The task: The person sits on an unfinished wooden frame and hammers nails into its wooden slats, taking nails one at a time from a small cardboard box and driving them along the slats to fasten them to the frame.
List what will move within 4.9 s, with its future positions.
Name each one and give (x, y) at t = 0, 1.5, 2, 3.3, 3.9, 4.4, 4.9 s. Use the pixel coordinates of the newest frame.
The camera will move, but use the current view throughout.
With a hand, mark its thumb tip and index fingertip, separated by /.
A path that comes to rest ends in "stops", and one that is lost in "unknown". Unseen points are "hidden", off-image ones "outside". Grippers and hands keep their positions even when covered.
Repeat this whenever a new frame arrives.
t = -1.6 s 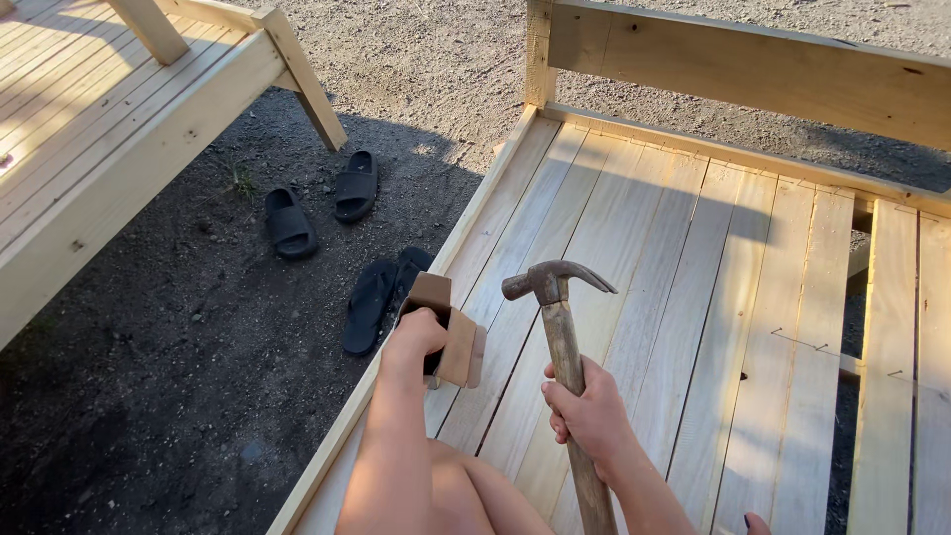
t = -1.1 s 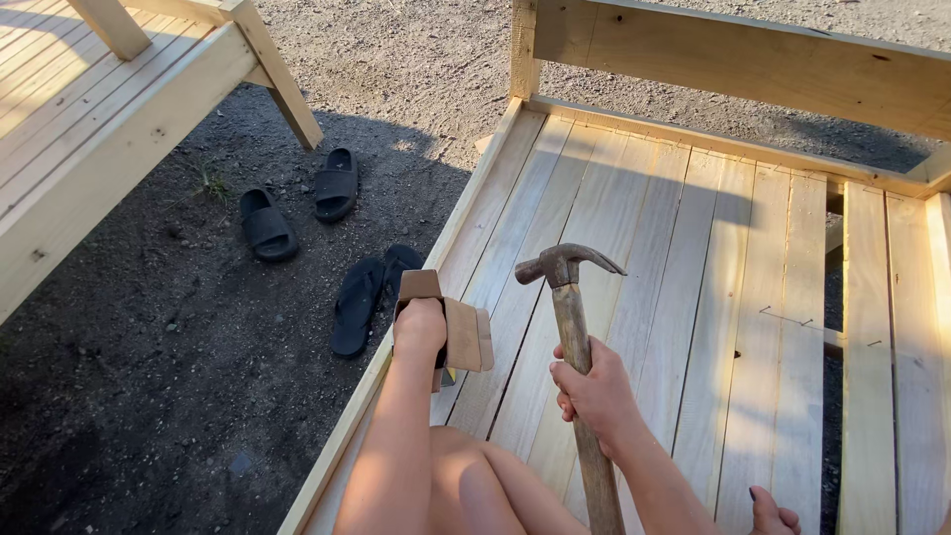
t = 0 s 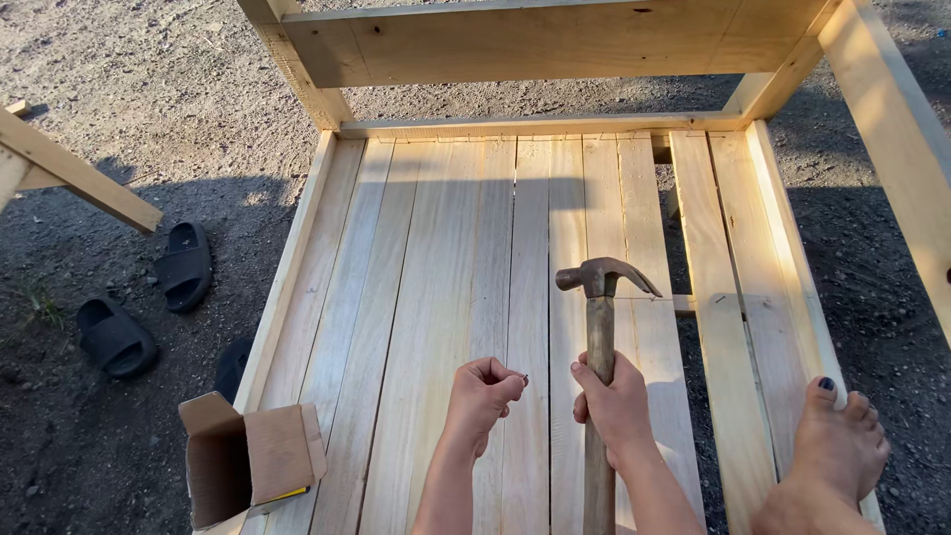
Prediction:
claw hammer with wooden handle: (600, 345) (616, 348) (619, 342) (606, 343) (635, 338) (625, 312) (422, 362)
small metal nail: (525, 377) (566, 301) (574, 302) (573, 300) (563, 286) stops
left hand: (522, 381)/(512, 387) (563, 305)/(561, 304) (572, 309)/(569, 302) (576, 299)/(571, 292) (549, 360)/(525, 324) (553, 348)/(528, 313) (305, 360)/(315, 357)
right hand: (574, 365)/(581, 365) (598, 363)/(610, 364) (599, 354)/(610, 356) (593, 336)/(596, 358) (627, 319)/(618, 331) (611, 306)/(620, 328) (400, 355)/(421, 371)

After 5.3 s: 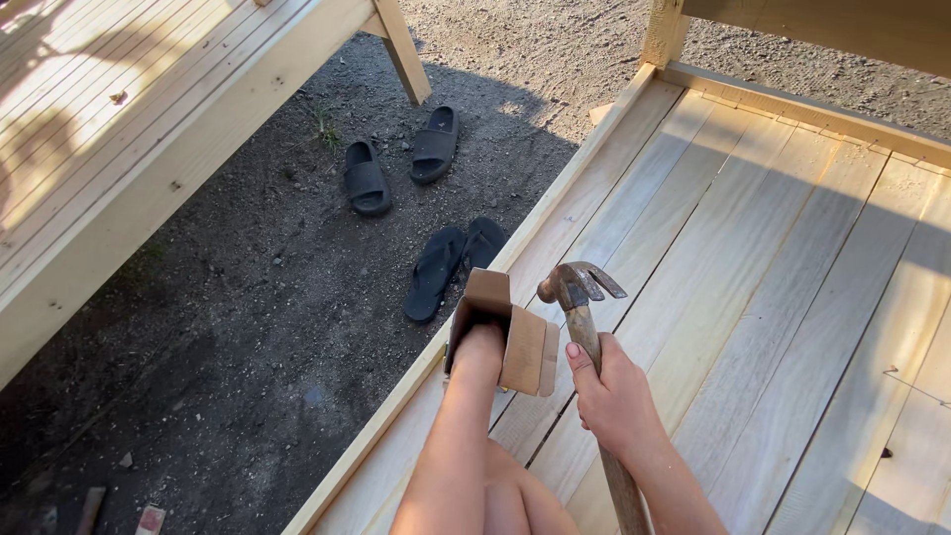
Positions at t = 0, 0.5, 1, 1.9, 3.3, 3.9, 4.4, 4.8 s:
claw hammer with wooden handle: (588, 351) (617, 357) (673, 376) (868, 485) (854, 507) (852, 476) (878, 490) (855, 441)
small metal nail: hidden hidden (653, 380) (848, 360) (844, 369) (854, 367) stops
left hand: (501, 330)/(501, 318) (485, 307)/(488, 306) (629, 370)/(611, 386) (801, 353)/(803, 349) (797, 357)/(808, 329) (803, 358)/(804, 336) (808, 360)/(805, 340) (810, 360)/(796, 340)
right hand: (570, 344)/(581, 367) (598, 347)/(602, 371) (642, 377)/(651, 356) (845, 470)/(839, 492) (832, 491)/(827, 507) (823, 466)/(827, 485) (846, 475)/(851, 496) (837, 427)/(852, 437)

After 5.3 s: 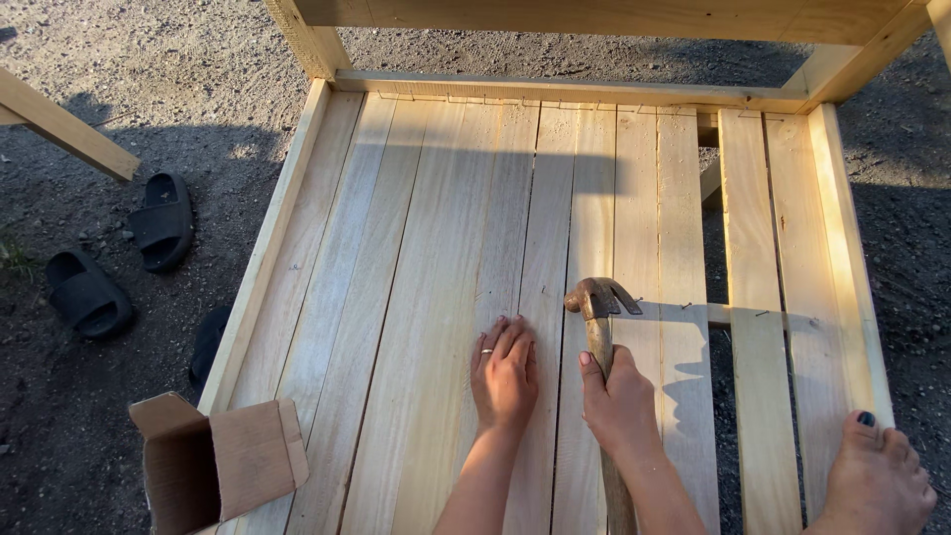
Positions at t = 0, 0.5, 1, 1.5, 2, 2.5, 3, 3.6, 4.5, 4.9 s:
claw hammer with wooden handle: (602, 354) (573, 331) (518, 334) (334, 343) (377, 340) (395, 345) (557, 373) (566, 370) (565, 406) (566, 404)
small metal nail: hidden hidden hidden hidden hidden (354, 355) (451, 323) (487, 287) (492, 289) (494, 291)
left hand: (529, 339)/(528, 327) (531, 353)/(534, 326) (459, 313)/(457, 298) (296, 409)/(299, 403) (275, 388)/(269, 377) (359, 349)/(365, 345) (454, 322)/(456, 322) (484, 285)/(481, 285) stops
right hand: (583, 351)/(597, 360) (556, 328)/(579, 330) (494, 330)/(511, 349) (313, 365)/(339, 356) (356, 359)/(374, 350) (360, 362)/(380, 349) (533, 380)/(547, 385) (549, 377)/(564, 373) (540, 412)/(555, 408) (543, 413)/(556, 407)

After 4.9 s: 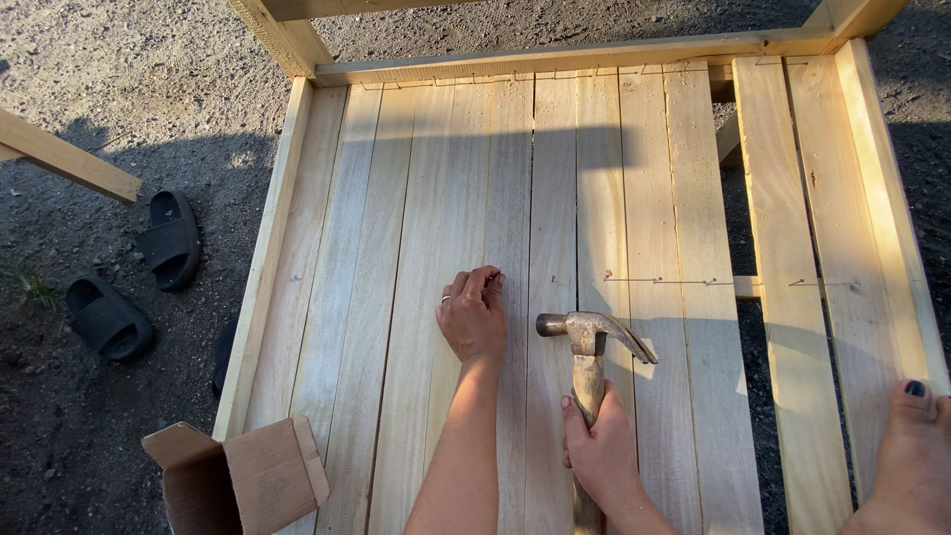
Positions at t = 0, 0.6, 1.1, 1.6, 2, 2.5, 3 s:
claw hammer with wooden handle: (588, 388) (579, 367) (593, 336) (570, 321) (568, 324) (571, 306) (566, 278)
left hand: (497, 274)/(495, 274) (505, 275)/(501, 275) (508, 274)/(503, 277) (509, 275)/(505, 277) (493, 316)/(471, 282) (504, 330)/(487, 292) (506, 321)/(488, 282)
right hand: (564, 399)/(578, 391) (560, 375)/(580, 367) (570, 338)/(590, 333) (551, 321)/(573, 327) (552, 323)/(577, 324) (549, 306)/(570, 297) (541, 269)/(562, 269)

